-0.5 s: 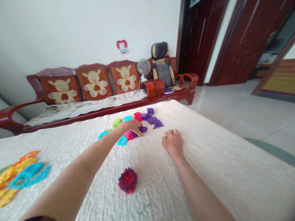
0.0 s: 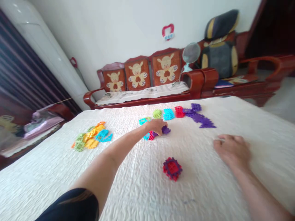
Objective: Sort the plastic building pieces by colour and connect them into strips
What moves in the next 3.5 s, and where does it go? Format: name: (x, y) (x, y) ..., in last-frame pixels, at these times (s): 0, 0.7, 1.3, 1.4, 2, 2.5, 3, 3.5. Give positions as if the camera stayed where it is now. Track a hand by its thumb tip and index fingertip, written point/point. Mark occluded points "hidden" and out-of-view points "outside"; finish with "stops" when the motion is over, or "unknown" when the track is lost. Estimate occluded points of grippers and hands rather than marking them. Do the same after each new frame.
blue square piece: (144, 122) (144, 122) (144, 122) (150, 121) (136, 125) hidden hidden hidden
bunch of purple pieces: (162, 130) (88, 136) stops
bunch of red pieces: (152, 134) (136, 136) (136, 136) (136, 136) (136, 136) (136, 136) (135, 140) (116, 146)
left hand: (159, 134)/(165, 128) (99, 131)/(100, 125) (153, 122)/(147, 115) (154, 124)/(149, 117) (137, 129)/(135, 121) (107, 121)/(104, 117) (149, 137)/(150, 132) (143, 124)/(145, 123)

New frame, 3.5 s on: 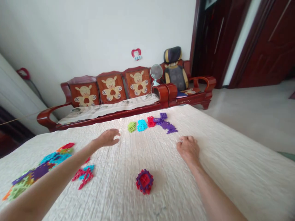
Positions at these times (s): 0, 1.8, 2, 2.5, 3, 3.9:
bunch of purple triangle pieces: (169, 127) (169, 127) (170, 128) (173, 130) (112, 144) hidden
left hand: (117, 140)/(120, 138) (148, 123)/(147, 119) (162, 126)/(161, 123) (173, 133)/(173, 126) (111, 145)/(114, 141) unknown
right hand: (181, 142)/(181, 139) (188, 144)/(187, 141) (194, 143)/(195, 141) (193, 145)/(195, 142) (186, 150)/(184, 147) (182, 157)/(183, 151)

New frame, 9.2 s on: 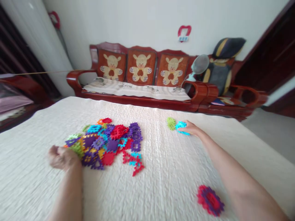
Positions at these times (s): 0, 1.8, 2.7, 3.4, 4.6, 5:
stack of blue pieces: (183, 128) (88, 149) (88, 149) (88, 149) hidden hidden
stack of green pieces: (171, 123) (169, 121) (113, 134) (113, 134) hidden hidden
right hand: (178, 130)/(180, 125) (165, 123)/(168, 116) (144, 134)/(144, 131) (155, 151)/(153, 146) (157, 149)/(155, 145) (157, 149)/(155, 146)

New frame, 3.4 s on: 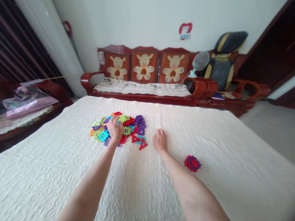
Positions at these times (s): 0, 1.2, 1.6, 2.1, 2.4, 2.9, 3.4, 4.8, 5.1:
bunch of red pieces: (140, 141) (140, 141) (140, 141) (130, 141) (110, 138) hidden hidden hidden hidden
purple square piece: hidden (137, 118) (137, 118) (137, 118) (137, 118) (140, 118) (110, 122) hidden hidden
left hand: (119, 123)/(119, 119) (138, 132)/(139, 127) (122, 135)/(122, 134) (130, 145)/(131, 141) (110, 142)/(111, 139) (143, 121)/(143, 115) (118, 127)/(121, 126) (109, 144)/(112, 142) (110, 146)/(113, 144)
right hand: (156, 136)/(154, 132) (158, 134)/(156, 132) (158, 134)/(156, 132) (158, 134)/(156, 132) (158, 134)/(156, 132) (158, 135)/(156, 133) (158, 134)/(156, 132) (163, 166)/(160, 156) (186, 163)/(191, 154)

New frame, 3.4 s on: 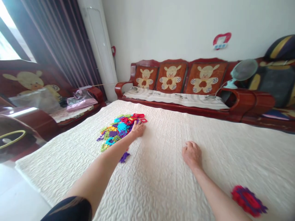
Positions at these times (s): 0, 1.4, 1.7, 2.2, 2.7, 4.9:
red and purple block cube: (249, 201) (249, 201) (239, 194) (154, 170) (158, 172) hidden
left hand: (143, 130)/(146, 130) (135, 145)/(137, 144) (135, 146)/(138, 146) (132, 148)/(137, 145) (165, 180)/(163, 166) (141, 121)/(138, 121)
right hand: (187, 146)/(185, 143) (197, 187)/(193, 173) (233, 195)/(240, 184) (154, 173)/(156, 160) (221, 196)/(222, 187) (203, 164)/(204, 160)

